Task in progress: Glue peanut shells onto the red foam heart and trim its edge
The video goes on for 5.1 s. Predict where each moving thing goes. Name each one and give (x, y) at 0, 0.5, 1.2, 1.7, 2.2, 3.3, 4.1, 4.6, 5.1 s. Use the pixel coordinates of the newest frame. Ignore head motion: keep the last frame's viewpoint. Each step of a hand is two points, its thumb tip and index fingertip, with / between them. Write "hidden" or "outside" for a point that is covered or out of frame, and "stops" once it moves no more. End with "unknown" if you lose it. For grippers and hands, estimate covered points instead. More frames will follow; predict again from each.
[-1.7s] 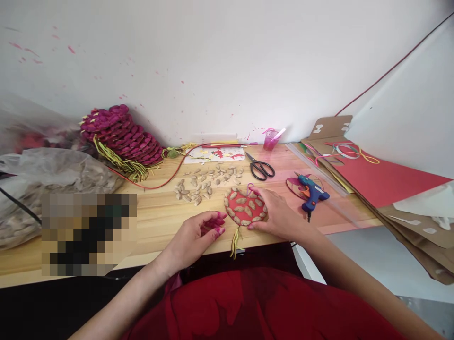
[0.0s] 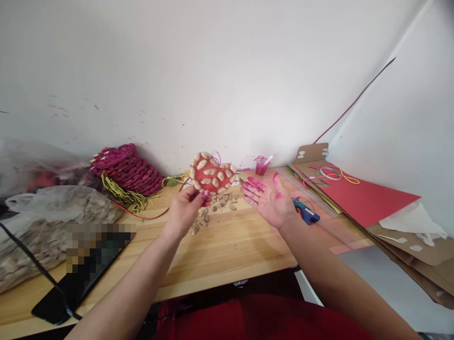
red foam heart with peanut shells: (214, 176) (242, 183) (240, 190) (239, 189) (241, 190) (240, 190) (247, 185) (246, 183) (243, 182)
left hand: (211, 193)/(211, 192) (243, 200)/(238, 197) (238, 204)/(235, 199) (238, 204)/(234, 200) (239, 206)/(234, 200) (238, 205)/(234, 200) (248, 199)/(241, 195) (248, 197)/(241, 194) (246, 194)/(240, 191)
right hand: (275, 172)/(249, 178) (266, 199)/(259, 201) (291, 219)/(283, 215) (298, 217)/(288, 213) (301, 214)/(291, 210) (329, 206)/(323, 204) (303, 189)/(306, 186) (310, 175)/(313, 179) (278, 159)/(280, 157)

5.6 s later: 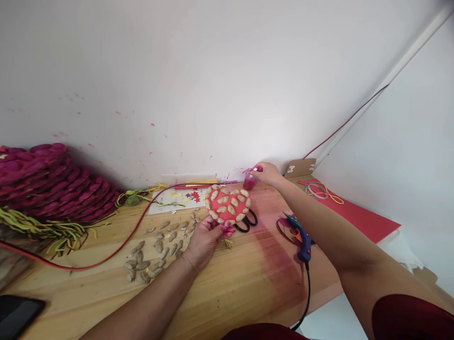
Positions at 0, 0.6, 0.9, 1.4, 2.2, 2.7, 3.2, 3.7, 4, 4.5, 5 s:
red foam heart with peanut shells: (228, 205) (226, 205) (217, 200) (207, 197) (216, 199) (231, 207) (230, 207) (229, 206) stops
black scissors: (245, 219) (245, 219) (245, 219) (245, 219) (255, 225) (260, 232) stops
left hand: (233, 224)/(227, 216) (226, 216)/(223, 216) (221, 212)/(215, 211) (213, 210)/(208, 209) (221, 216)/(217, 215) (233, 223)/(231, 223) (233, 223)/(229, 224) (232, 221)/(231, 222) (232, 222)/(229, 222) stops
right hand: (251, 172)/(252, 173) (251, 171)/(252, 173) (249, 172)/(251, 175) (254, 178)/(258, 177) (261, 235)/(269, 237) (257, 171)/(258, 171) (257, 167)/(262, 167) (255, 169)/(261, 166) (251, 171)/(252, 171) (257, 164)/(257, 167) (254, 171)/(254, 173)

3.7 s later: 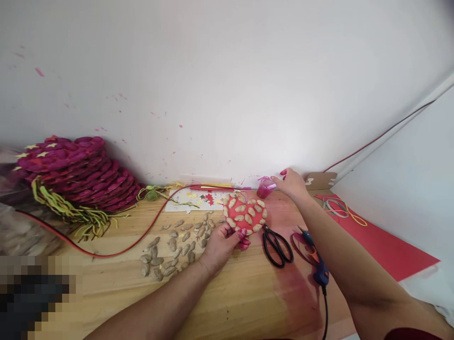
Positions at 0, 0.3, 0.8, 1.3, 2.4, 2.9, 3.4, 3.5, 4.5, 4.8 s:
white and pink paintbrush: (270, 186) (267, 183) (275, 176) (271, 180) (279, 177) (257, 183) stops
right hand: (272, 177)/(278, 175) (267, 179)/(268, 179) (274, 172)/(274, 176) (270, 179)/(270, 182) (279, 170)/(278, 176) (258, 178)/(255, 182) (258, 180)/(255, 184) (258, 180)/(256, 184) (263, 180)/(260, 184) (264, 180)/(260, 183)

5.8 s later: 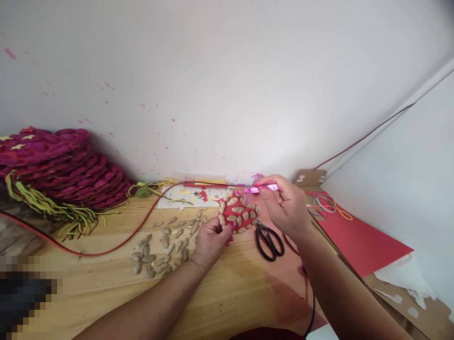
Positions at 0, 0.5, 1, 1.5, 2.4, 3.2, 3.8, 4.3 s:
white and pink paintbrush: (258, 190) (263, 187) (266, 187) (265, 187) (268, 191) (269, 192) stops
right hand: (261, 186)/(256, 188) (267, 184)/(262, 184) (271, 183)/(266, 184) (270, 182)/(266, 185) (275, 186)/(269, 187) (277, 188)/(271, 189) stops

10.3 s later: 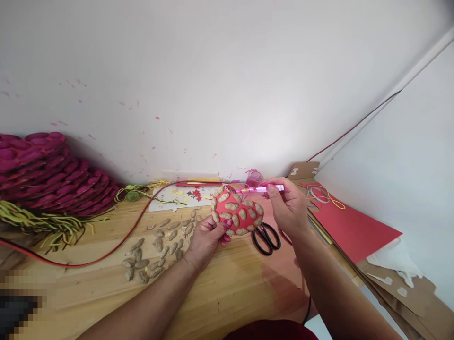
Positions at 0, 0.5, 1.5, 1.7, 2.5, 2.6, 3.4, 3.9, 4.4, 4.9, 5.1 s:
white and pink paintbrush: (261, 189) (260, 188) (257, 190) (254, 191) (255, 185) (256, 182) (269, 170) (261, 171) (257, 173) (267, 168) (261, 181)
right hand: (268, 184)/(263, 185) (268, 184)/(262, 185) (262, 186)/(258, 187) (257, 189)/(252, 189) (259, 178)/(256, 181) (260, 177)/(257, 180) (272, 166)/(269, 168) (258, 169)/(259, 173) (254, 171)/(256, 176) (267, 163)/(264, 168) (265, 174)/(261, 176)

